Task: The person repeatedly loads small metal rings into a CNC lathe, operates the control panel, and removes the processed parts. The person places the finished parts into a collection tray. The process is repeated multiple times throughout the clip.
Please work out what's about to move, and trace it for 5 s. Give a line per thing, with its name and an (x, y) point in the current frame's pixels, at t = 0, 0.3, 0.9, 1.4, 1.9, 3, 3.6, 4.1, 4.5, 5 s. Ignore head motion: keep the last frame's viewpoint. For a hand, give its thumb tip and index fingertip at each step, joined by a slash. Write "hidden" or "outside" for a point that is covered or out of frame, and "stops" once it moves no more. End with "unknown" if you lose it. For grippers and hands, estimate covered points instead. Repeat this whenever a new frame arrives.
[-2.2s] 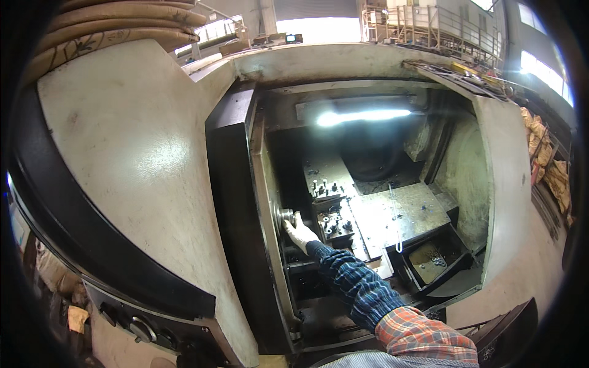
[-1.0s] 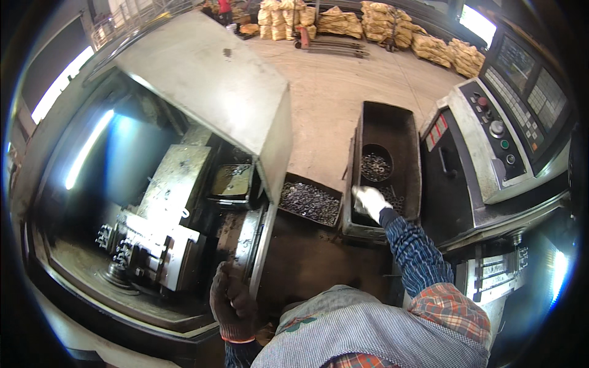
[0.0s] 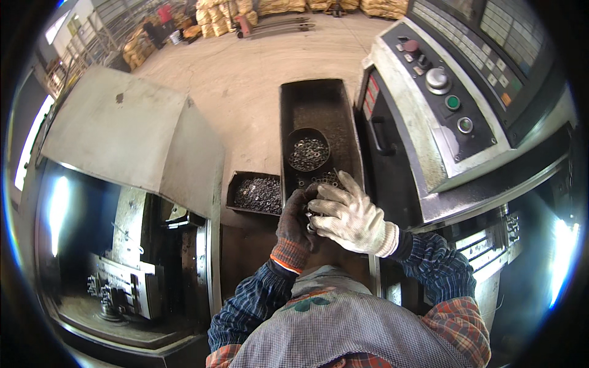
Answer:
handful of small metal rings: (311, 221) (356, 207) hidden hidden hidden hidden hidden hidden hidden hidden
small metal ring: hidden (411, 216) hidden hidden (486, 222) (490, 219) hidden hidden hidden hidden
left hand: (298, 193)/(312, 188) (347, 181)/(358, 185) (423, 112)/(416, 98) (419, 114)/(427, 97) (417, 117)/(426, 96) (417, 120)/(427, 97) (422, 151)/(440, 123) (384, 167)/(387, 139) (228, 205)/(226, 181) (125, 297)/(116, 281)
right hand: (320, 232)/(314, 220) (414, 226)/(414, 212) (488, 237)/(491, 230) (494, 224)/(491, 221) (495, 219)/(492, 217) (491, 219)/(491, 216) (490, 241)/(488, 234) (474, 241)/(470, 233) (388, 234)/(375, 227) (231, 233)/(224, 226)

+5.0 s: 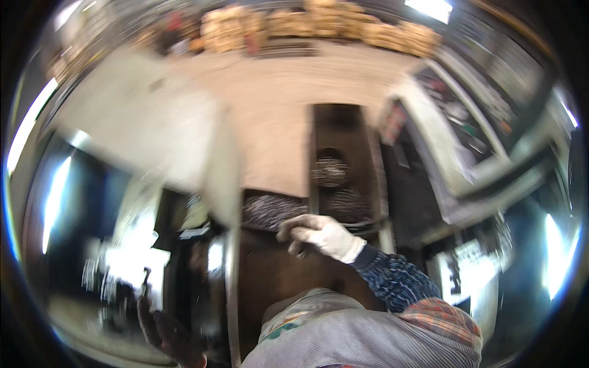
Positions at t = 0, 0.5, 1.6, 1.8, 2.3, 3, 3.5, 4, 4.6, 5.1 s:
handful of small metal rings: hidden hidden hidden hidden hidden hidden hidden hidden (242, 291) (343, 238)
small metal ring: hidden (148, 312) (114, 309) (111, 309) (104, 311) (102, 310) hidden hidden hidden hidden
right hand: (296, 233)/(285, 228) (151, 307)/(146, 302) (104, 296)/(107, 304) (103, 298)/(107, 303) (106, 317)/(110, 307) (102, 317)/(106, 303) (135, 334)/(137, 329) (224, 271)/(229, 273) (334, 155)/(340, 144) (356, 229)/(347, 221)

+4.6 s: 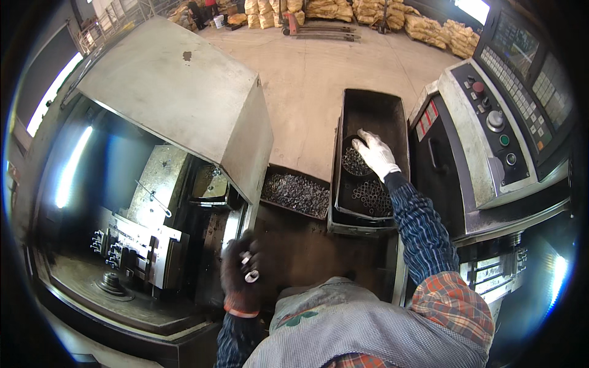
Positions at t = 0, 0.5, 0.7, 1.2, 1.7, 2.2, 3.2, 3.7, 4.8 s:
handful of small metal rings: (248, 267) (355, 226) (379, 229) (429, 213) hidden hidden hidden hidden hidden
left hand: (234, 238)/(246, 233) (352, 194)/(363, 197) (383, 198)/(397, 200) (440, 186)/(446, 193) (474, 132)/(474, 116) (476, 141)/(482, 129) (469, 129)/(468, 114) (466, 128)/(468, 113) (457, 125)/(456, 113)
right hand: (355, 142)/(363, 132) (368, 218)/(361, 209) (395, 220)/(389, 211) (499, 250)/(501, 235) (501, 258)/(502, 254) (507, 256)/(504, 254) (513, 254)/(509, 254) (512, 253)/(509, 255) (505, 249)/(505, 251)

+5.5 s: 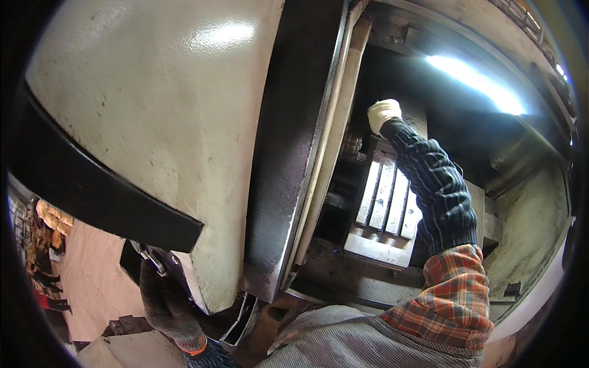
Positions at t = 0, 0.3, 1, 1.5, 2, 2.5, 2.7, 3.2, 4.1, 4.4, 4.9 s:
left hand: (160, 285)/(146, 262) (160, 287)/(145, 260) (164, 280)/(145, 254) (173, 263)/(157, 239) (179, 232)/(168, 208) (194, 220)/(186, 199) (194, 236)/(186, 216) (186, 247)/(172, 226) outside unknown
right hand: (378, 121)/(378, 121) (369, 113)/(367, 105) (385, 190)/(375, 173) (399, 189)/(372, 184) (418, 165)/(391, 160) (463, 96)/(465, 97) (506, 59)/(512, 61) (551, 84)/(552, 84) (222, 306)/(191, 320) outside outside

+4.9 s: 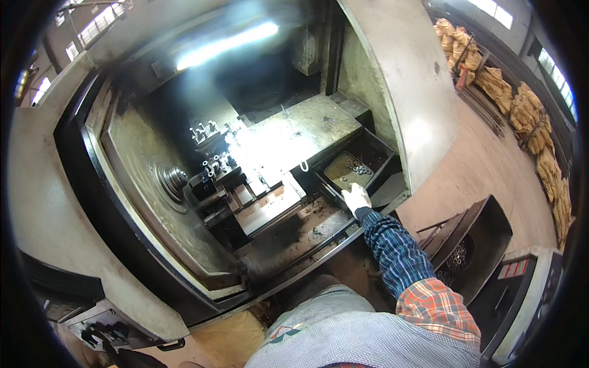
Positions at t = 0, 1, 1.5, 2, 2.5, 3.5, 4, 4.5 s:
left hand: (126, 350)/(111, 337) (134, 351)/(122, 350) (141, 355)/(131, 351) (139, 347)/(128, 346) (133, 336)/(121, 336) (131, 340)/(121, 339) (134, 342)/(122, 338) (144, 346)/(131, 342)
right hand: (343, 191)/(350, 186) (303, 152)/(303, 145) (182, 166)/(183, 157) (202, 168)/(203, 167) (202, 167)/(201, 167) (181, 185)/(195, 171) stops

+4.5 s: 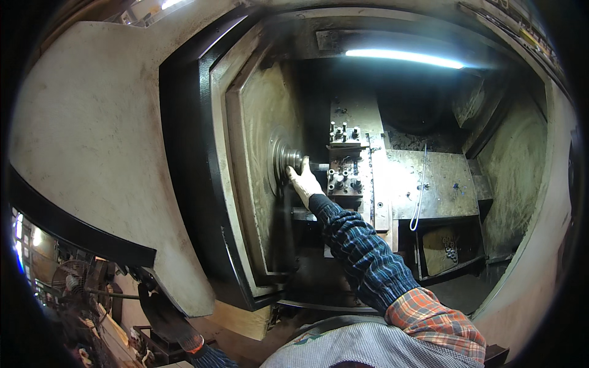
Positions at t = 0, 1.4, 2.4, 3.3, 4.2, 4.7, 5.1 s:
left hand: (152, 299)/(141, 285) (313, 320)/(321, 308) unknown
right hand: (289, 168)/(309, 159) (417, 340)/(407, 337) unknown

